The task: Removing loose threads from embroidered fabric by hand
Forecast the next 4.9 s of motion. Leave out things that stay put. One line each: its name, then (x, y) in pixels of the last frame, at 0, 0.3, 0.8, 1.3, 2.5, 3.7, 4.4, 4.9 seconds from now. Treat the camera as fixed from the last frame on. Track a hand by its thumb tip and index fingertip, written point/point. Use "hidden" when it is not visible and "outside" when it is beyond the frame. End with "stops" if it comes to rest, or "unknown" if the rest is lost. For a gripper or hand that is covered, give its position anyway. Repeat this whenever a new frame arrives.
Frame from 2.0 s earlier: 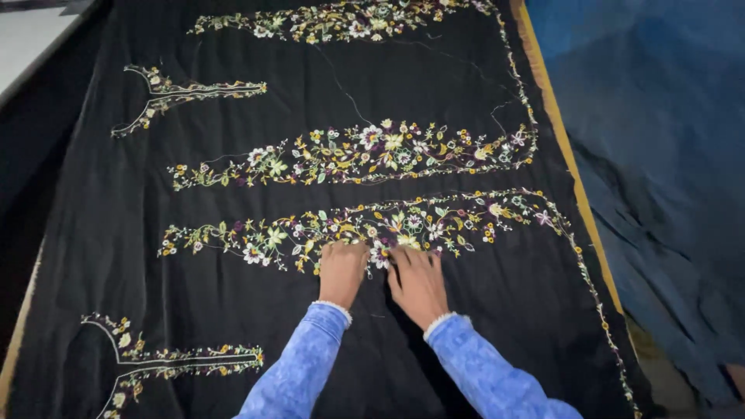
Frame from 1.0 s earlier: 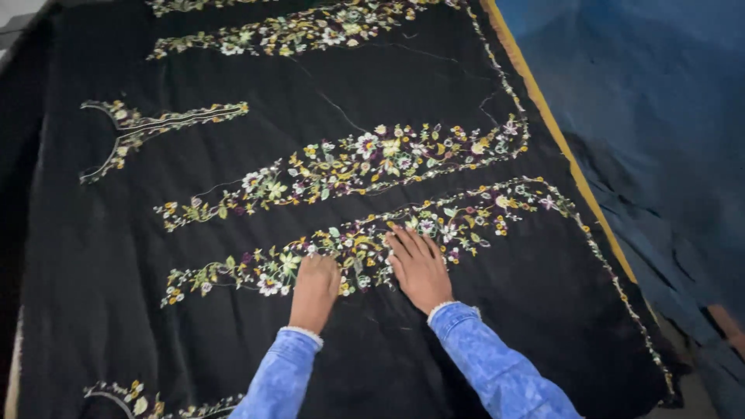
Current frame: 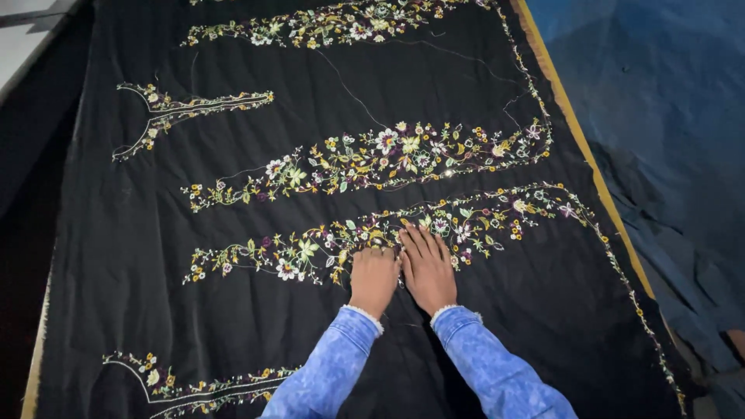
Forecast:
left hand: (400, 264)/(389, 259) (393, 265)/(389, 266) (328, 256)/(316, 252) (331, 258)/(332, 257) (342, 253)/(345, 249) (326, 249)/(319, 243) (330, 240)/(329, 242) (335, 279)/(341, 280)
right hand: (402, 254)/(401, 231) (401, 256)/(399, 233) (395, 251)/(397, 230) (340, 255)/(325, 242) (350, 257)/(342, 239) (349, 257)/(338, 239) (350, 262)/(333, 242) (381, 268)/(362, 252)

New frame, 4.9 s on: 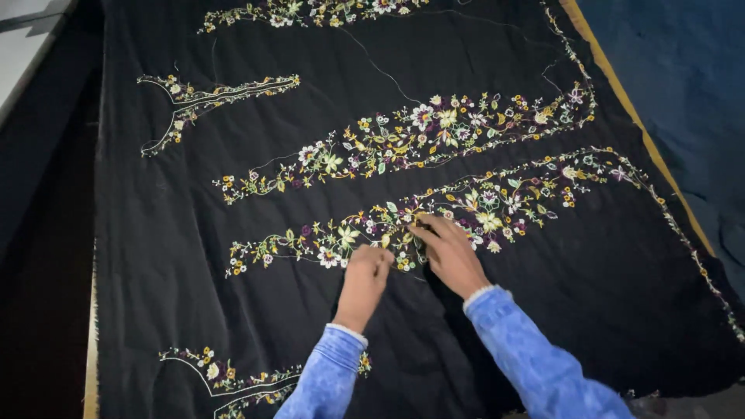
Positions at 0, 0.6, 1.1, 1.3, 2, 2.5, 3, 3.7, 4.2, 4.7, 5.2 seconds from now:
left hand: (386, 259)/(390, 260) (385, 264)/(384, 265) (366, 248)/(368, 244) (361, 242)/(364, 232) (361, 243)/(354, 241) (324, 232)/(326, 235) (413, 281)/(409, 273) (346, 261)/(343, 260) (307, 258)/(310, 256) (305, 259)/(304, 251) (321, 258)/(316, 258)
right hand: (431, 245)/(410, 230) (435, 265)/(417, 242) (434, 265)/(417, 243) (434, 265)/(416, 242) (432, 265)/(414, 244) (433, 266)/(414, 242) (442, 260)/(423, 238) (458, 260)/(434, 241) (387, 271)/(384, 245) (357, 258)/(357, 238) (338, 259)/(338, 236)

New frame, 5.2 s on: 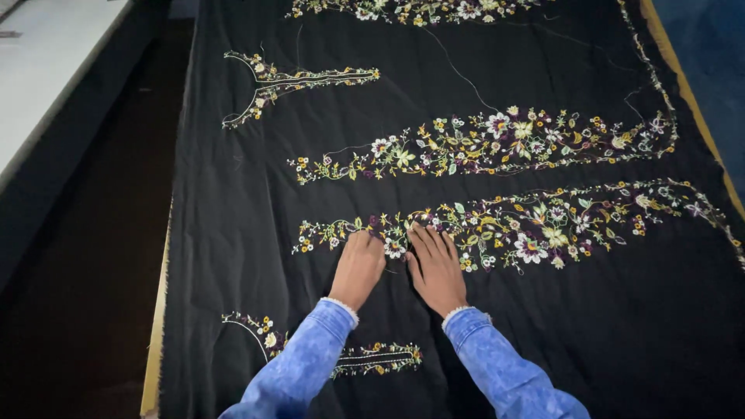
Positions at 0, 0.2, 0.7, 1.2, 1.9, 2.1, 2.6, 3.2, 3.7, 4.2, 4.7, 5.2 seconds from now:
left hand: (384, 250)/(379, 249) (386, 264)/(382, 261) (301, 228)/(297, 228) (286, 228)/(284, 234) (407, 251)/(404, 245) (413, 249)/(405, 246) (413, 245)/(409, 249) (414, 244)/(411, 256) stops
right hand: (407, 254)/(408, 231) (406, 254)/(409, 231) (408, 253)/(408, 231) (410, 255)/(410, 231) (432, 250)/(422, 231) (430, 257)/(420, 233) stops

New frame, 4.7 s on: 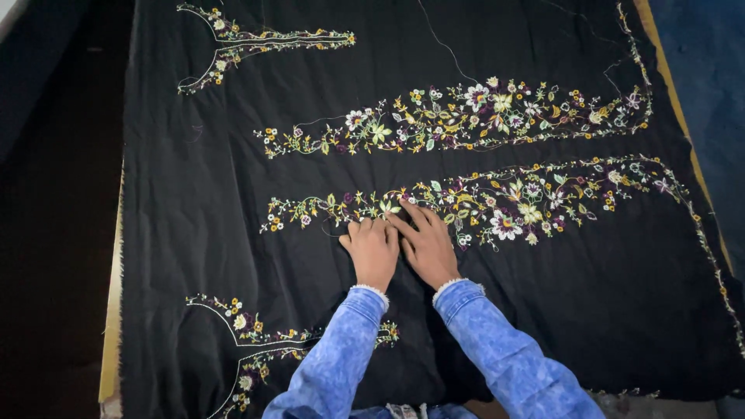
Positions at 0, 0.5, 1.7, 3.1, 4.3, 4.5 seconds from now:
left hand: (383, 225)/(383, 234) (387, 225)/(384, 235) (343, 231)/(333, 247) (387, 228)/(378, 235) (383, 223)/(381, 213) (367, 219)/(367, 224)

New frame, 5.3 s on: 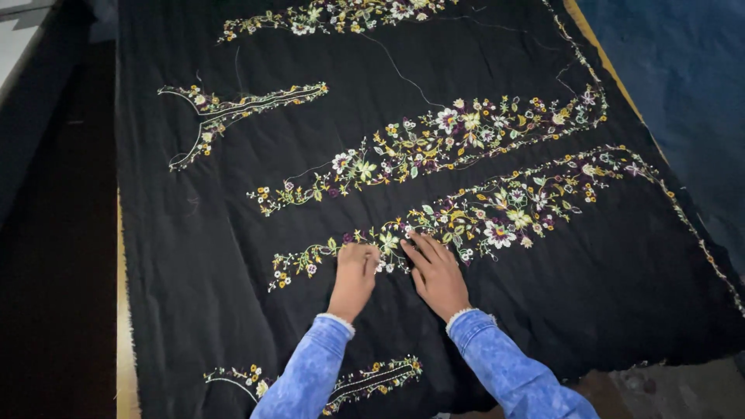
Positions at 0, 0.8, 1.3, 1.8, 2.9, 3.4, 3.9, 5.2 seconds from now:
black floral embroidered fabric: (423, 187) (423, 187) (423, 187) (431, 187) (435, 186) (431, 189) (431, 189) (445, 190)
bunch of loose pale threads: hidden hidden hidden hidden (123, 309) (195, 275) hidden (545, 290)
left hand: (375, 256)/(377, 260) (297, 280)/(303, 272) (324, 282)/(319, 284) (302, 294)/(299, 298) (104, 321)/(121, 300) (249, 293)/(239, 272) (426, 268)/(422, 249) (614, 348)/(598, 324)
right hand: (417, 266)/(400, 243) (420, 263)/(402, 240) (416, 267)/(401, 243) (406, 273)/(396, 247) (405, 269)/(400, 245) (417, 278)/(407, 258) (541, 275)/(530, 260) (602, 330)/(597, 338)

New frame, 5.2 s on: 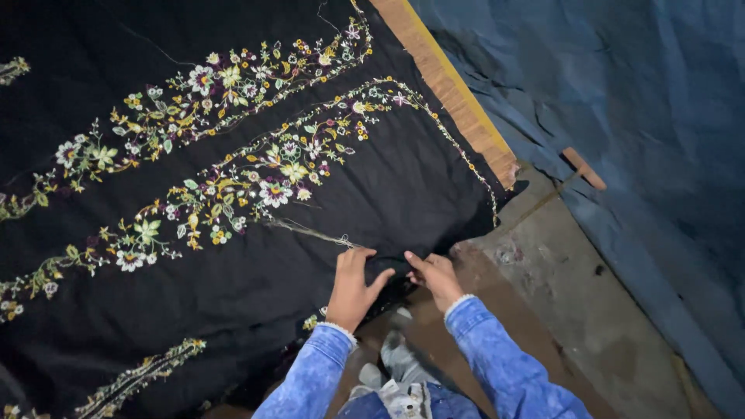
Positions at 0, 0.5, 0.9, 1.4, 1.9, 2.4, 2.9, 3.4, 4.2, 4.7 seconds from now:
bunch of loose pale threads: (320, 235) (326, 243) (364, 232) (359, 226) (360, 228) (355, 231) (345, 241) (361, 231) (298, 234) (469, 105)
left hand: (390, 271)/(375, 253) (379, 282)/(383, 271) (445, 229)/(445, 229) (445, 218)/(447, 214) (446, 216)/(448, 213) (441, 222)/(446, 202) (429, 228)/(433, 225) (363, 228)/(364, 216) (268, 235)/(274, 228) (275, 201)/(280, 196)
right hand: (407, 256)/(411, 263) (431, 265)/(430, 267) (488, 205)/(492, 202) (487, 203)/(492, 202) (497, 227)/(499, 228) (493, 249)/(499, 249) (481, 244)/(485, 241) (354, 249)/(346, 218) (321, 232)/(323, 231) (498, 79)/(495, 80)

